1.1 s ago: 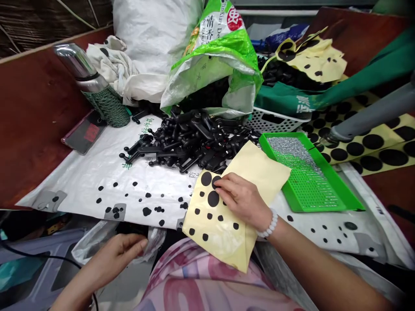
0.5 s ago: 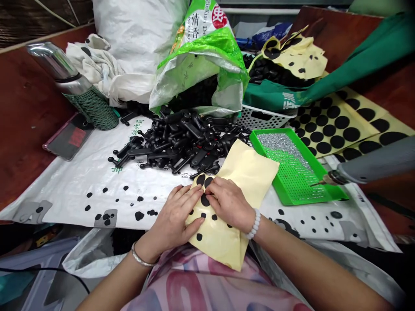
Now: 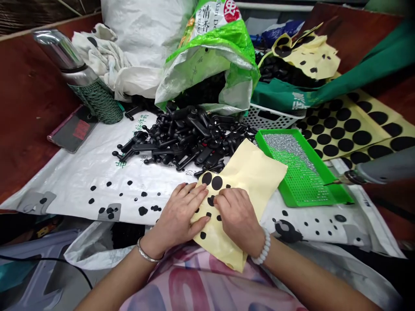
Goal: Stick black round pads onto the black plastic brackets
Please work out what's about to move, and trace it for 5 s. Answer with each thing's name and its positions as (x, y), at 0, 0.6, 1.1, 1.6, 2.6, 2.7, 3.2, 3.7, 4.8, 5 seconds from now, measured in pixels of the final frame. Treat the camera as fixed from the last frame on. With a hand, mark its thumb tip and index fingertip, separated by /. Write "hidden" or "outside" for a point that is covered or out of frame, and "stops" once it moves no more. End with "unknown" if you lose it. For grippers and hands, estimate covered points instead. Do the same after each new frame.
black plastic bracket: hidden hidden (207, 155) (216, 149) (223, 188) (221, 189) (220, 190) (220, 190) (220, 193) (218, 194)
black round pad: (212, 200) (238, 189) (247, 191) (265, 188) (246, 185) (245, 184) (241, 185) (239, 185) stops
left hand: (207, 216)/(209, 191) (198, 205)/(207, 196) (211, 158)/(209, 154) (217, 154)/(216, 143) (235, 201)/(236, 170) (234, 201)/(234, 170) (234, 198)/(230, 170) (234, 196)/(228, 171) (222, 184)/(224, 173) (221, 179)/(226, 174)
right hand: (219, 201)/(216, 206) (247, 186)/(246, 188) (252, 190)/(249, 192) (267, 185)/(262, 188) (250, 179)/(245, 183) (249, 178)/(247, 184) (245, 179)/(243, 183) stops

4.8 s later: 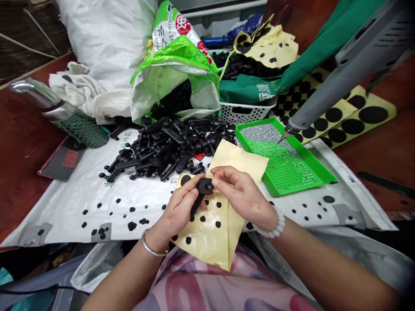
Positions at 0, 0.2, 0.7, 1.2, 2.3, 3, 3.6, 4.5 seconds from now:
black plastic bracket: (199, 196) (197, 198) (196, 199) (198, 187) (196, 195) (200, 195) (200, 192) (193, 200)
black round pad: (206, 186) (205, 186) (203, 185) (202, 184) (203, 190) (204, 190) (204, 188) (199, 190)
left hand: (198, 188)/(203, 176) (195, 183)/(204, 176) (192, 181)/(206, 177) (205, 193)/(200, 173) (202, 206)/(205, 178) (201, 191)/(203, 179) (201, 193)/(202, 179) (194, 184)/(200, 181)
right hand: (213, 180)/(215, 183) (213, 180)/(215, 184) (211, 179)/(211, 183) (215, 185)/(211, 190) (209, 183)/(206, 183) (210, 184)/(208, 186) (212, 183)/(210, 184) (203, 183)/(203, 186)

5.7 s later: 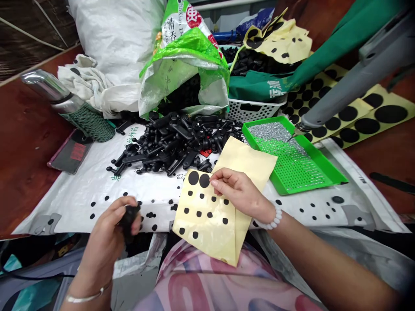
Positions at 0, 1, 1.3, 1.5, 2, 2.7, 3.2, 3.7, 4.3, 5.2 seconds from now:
black plastic bracket: hidden hidden hidden hidden hidden hidden hidden (138, 168) (180, 184) (190, 189)
black round pad: (204, 181) (204, 181) (203, 179) (202, 178) (202, 184) (199, 181) (215, 172) (211, 173) (198, 163) (216, 185)
left hand: (127, 206)/(134, 206) (159, 215)/(164, 207) (195, 178)/(195, 173) (195, 177)/(196, 177) (191, 173)/(192, 183) (187, 173)/(185, 183) (145, 165)/(145, 155) (140, 171)/(144, 170) (180, 189)/(179, 176) (178, 195)/(182, 175)
right hand: (212, 182)/(211, 184) (198, 182)/(195, 174) (200, 179)/(194, 173) (200, 176)/(194, 172) (198, 174)/(195, 175) (199, 185)/(198, 189) (222, 174)/(223, 178) (219, 175)/(220, 179) (204, 165)/(200, 163) (223, 184)/(220, 185)

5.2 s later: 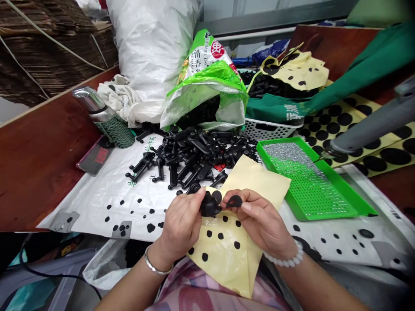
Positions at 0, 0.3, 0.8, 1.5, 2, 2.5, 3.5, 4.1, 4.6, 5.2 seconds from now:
black plastic bracket: (209, 204) (210, 204) (210, 204) (208, 218) (207, 220) (212, 209) (212, 210) (209, 214) stops
black round pad: (234, 202) (232, 203) (236, 198) (220, 208) (219, 208) (218, 207) (217, 203) stops
left hand: (195, 208)/(204, 189) (204, 213)/(210, 188) (210, 204)/(212, 192) (205, 202)/(214, 195) (206, 202)/(215, 197) (218, 212)/(219, 197) (217, 210)/(216, 196) (213, 206)/(213, 195) (212, 204)/(214, 195) (212, 197)/(213, 194)
right hand: (242, 203)/(239, 204) (239, 204)/(239, 205) (245, 198)/(248, 202) (230, 206)/(234, 213) (227, 205)/(231, 212) (227, 206)/(230, 212) (227, 201)/(223, 202) (224, 197)/(223, 200) (223, 195)/(221, 194) (218, 209)/(218, 199)

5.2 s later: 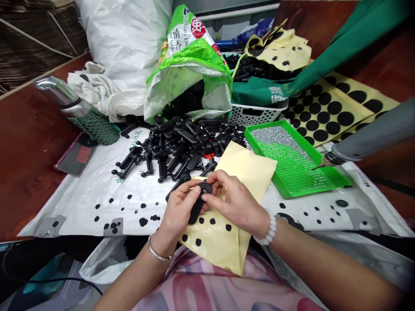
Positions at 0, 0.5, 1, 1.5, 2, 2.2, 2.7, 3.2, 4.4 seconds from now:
black plastic bracket: (198, 203) (196, 202) (120, 266) hidden hidden hidden hidden hidden hidden
black round pad: (204, 189) (200, 194) (128, 249) hidden hidden hidden hidden hidden hidden
black round pad: hidden hidden (205, 187) (205, 187) (206, 189) (206, 191) (214, 191) (202, 197) (231, 193)
left hand: (201, 185)/(202, 183) (197, 192)/(197, 186) (127, 243)/(128, 245) (150, 248)/(152, 248) (209, 211)/(207, 181) (208, 208)/(205, 183) (207, 207)/(206, 187) (206, 196)/(204, 182) (211, 211)/(221, 200)
right hand: (207, 196)/(207, 187) (202, 187)/(204, 192) (212, 183)/(209, 184) (208, 186)/(205, 183) (210, 182)/(210, 186) (211, 191)/(211, 196) (225, 192)/(225, 197) (213, 199)/(214, 203) (244, 205)/(242, 204)

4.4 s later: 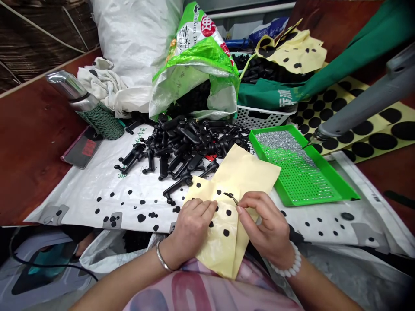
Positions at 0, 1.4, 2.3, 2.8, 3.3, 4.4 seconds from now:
black plastic bracket: (178, 186) (206, 199) (198, 204) (196, 208) (196, 209) (204, 203)
black round pad: (231, 197) (206, 165) (205, 200) (203, 205) (203, 205) (207, 202)
left hand: (209, 212)/(220, 203) (203, 205)/(196, 173) (208, 217)/(209, 186) (206, 221)/(212, 190) (207, 218)/(211, 190) (205, 205)/(208, 190)
right hand: (243, 210)/(241, 209) (217, 170)/(217, 171) (215, 196)/(220, 203) (214, 201)/(220, 207) (212, 201)/(216, 208) (215, 197)/(218, 205)

